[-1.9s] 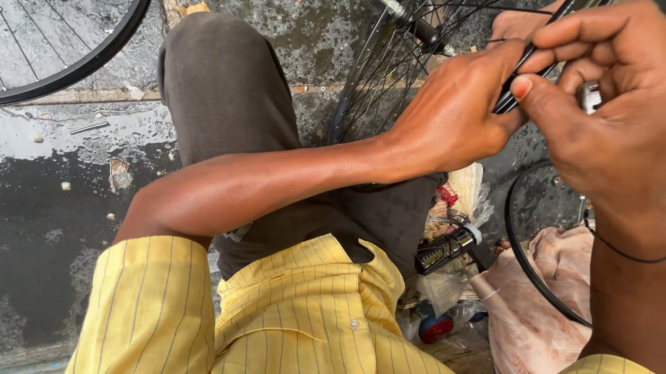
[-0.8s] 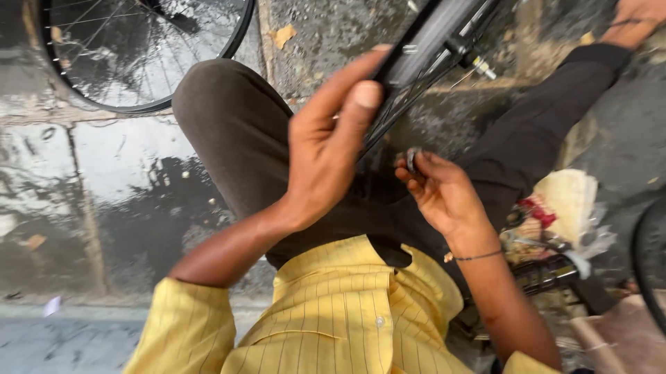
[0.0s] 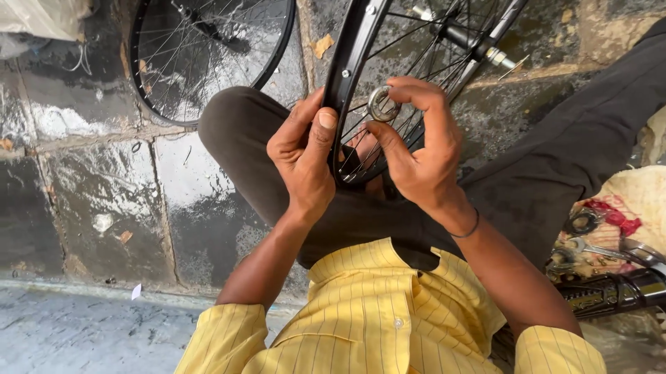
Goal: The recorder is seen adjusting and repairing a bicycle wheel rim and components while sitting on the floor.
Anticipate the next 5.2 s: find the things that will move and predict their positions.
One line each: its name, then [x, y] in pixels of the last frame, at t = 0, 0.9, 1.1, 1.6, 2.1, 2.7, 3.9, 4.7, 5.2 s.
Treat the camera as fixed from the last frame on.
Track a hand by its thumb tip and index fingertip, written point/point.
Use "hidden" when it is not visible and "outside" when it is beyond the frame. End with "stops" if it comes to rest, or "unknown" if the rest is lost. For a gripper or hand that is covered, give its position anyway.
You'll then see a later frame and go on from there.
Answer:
black spoked bicycle wheel: [442, 42] [443, 52] [448, 51] [466, 43] [457, 45] [447, 48] [448, 47] [405, 96] [405, 58]
round metal spoke wrench: [383, 104] [352, 113] [355, 108] [365, 115] [360, 108] [360, 107] [364, 96] [400, 62] [417, 47]
left hand: [329, 117]/[327, 88] [326, 114]/[327, 88] [331, 115]/[331, 93] [334, 117]/[338, 97] [329, 105]/[331, 89] [327, 98]/[330, 91] [336, 85]/[344, 92] [367, 51]/[363, 45] [401, 89]/[364, 67]
right hand: [369, 120]/[398, 97] [366, 99]/[358, 99] [367, 99]/[360, 98] [359, 121]/[357, 76] [364, 145]/[355, 102] [347, 117]/[360, 69] [357, 116]/[358, 88] [411, 71]/[417, 69] [404, 50]/[421, 40]

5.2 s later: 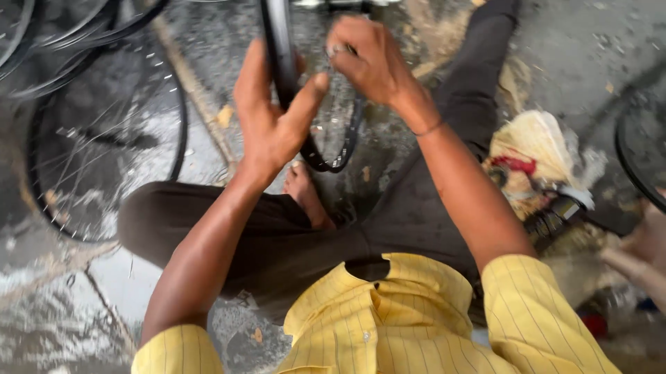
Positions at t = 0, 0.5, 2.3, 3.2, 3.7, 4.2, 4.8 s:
black spoked bicycle wheel: [317, 52] [406, 40] [425, 28] [419, 53] stops
round metal spoke wrench: [335, 49] [455, 19] hidden outside hidden hidden outside
left hand: [323, 80]/[284, 68] [388, 73]/[363, 33] [368, 79]/[370, 41] [370, 77]/[367, 31] [364, 84]/[362, 39] [365, 80]/[362, 36] [359, 77]/[359, 34]
right hand: [324, 53]/[337, 43] [487, 20]/[451, 15] outside outside outside unknown

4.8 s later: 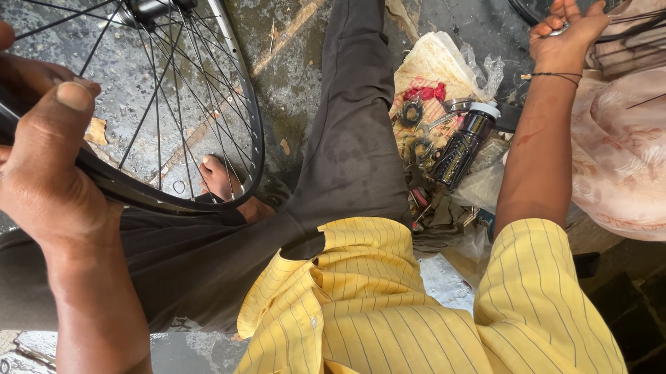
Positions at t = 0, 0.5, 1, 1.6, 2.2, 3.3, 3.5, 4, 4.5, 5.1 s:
black spoked bicycle wheel: [146, 50] [144, 50] [129, 58] [96, 88] [24, 92] outside outside [153, 140] [194, 142] [211, 133]
round metal spoke wrench: [558, 30] [569, 28] [583, 21] [500, 27] [93, 58] [297, 80] [309, 81] [253, 100] [175, 126] [164, 134]
small silver spoke nipple: hidden hidden hidden hidden [47, 76] [63, 116] hidden hidden hidden hidden
left hand: [84, 119]/[40, 70] [82, 119]/[38, 75] [90, 122]/[39, 81] [142, 90]/[61, 35] [149, 127]/[45, 58] [103, 134]/[16, 72] [33, 128]/outside [94, 147]/[122, 140] [144, 149]/[161, 136] [139, 145]/[146, 132]
right hand: outside [615, 7]/outside outside [302, 5]/[303, 1] [61, 77]/[39, 65] unknown

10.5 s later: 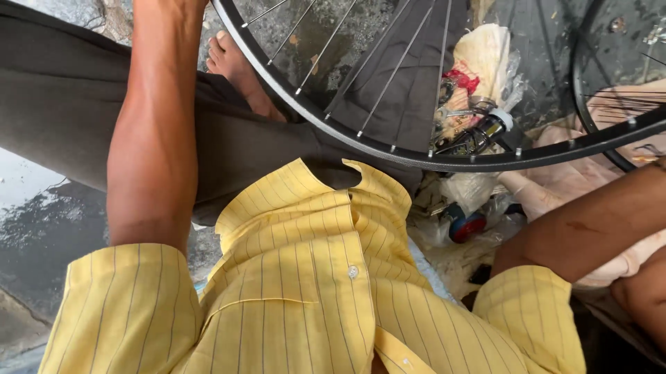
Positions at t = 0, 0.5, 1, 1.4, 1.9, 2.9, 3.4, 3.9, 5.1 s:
black spoked bicycle wheel: [437, 31] [427, 2] outside outside outside outside outside outside outside
round metal spoke wrench: hidden hidden outside outside hidden hidden hidden hidden [282, 3]

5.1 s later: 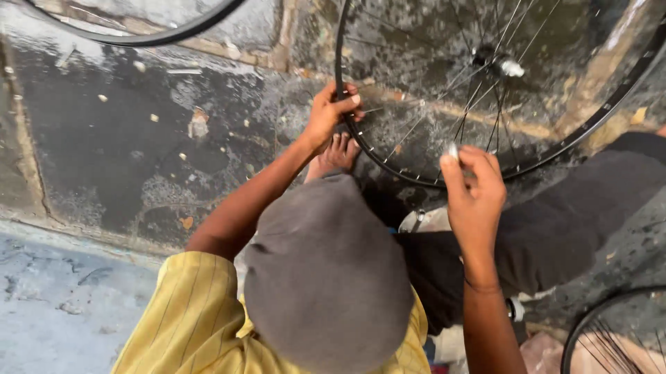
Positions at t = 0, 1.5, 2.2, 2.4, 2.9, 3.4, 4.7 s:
black spoked bicycle wheel: [491, 60] outside outside [469, 10] [459, 21] [454, 19] [446, 29]
round metal spoke wrench: [454, 153] outside outside outside [364, 40] [343, 37] [343, 39]
left hand: [357, 97]/[354, 88] outside/[367, 18] [325, 9]/[336, 41] [327, 22]/[339, 39] [322, 41]/[335, 28] [328, 40]/[340, 27] [330, 35]/[348, 41]
right hand: [449, 156]/[453, 154] outside outside outside [356, 51]/[373, 31] [344, 42]/[351, 24] [345, 46]/[346, 38]

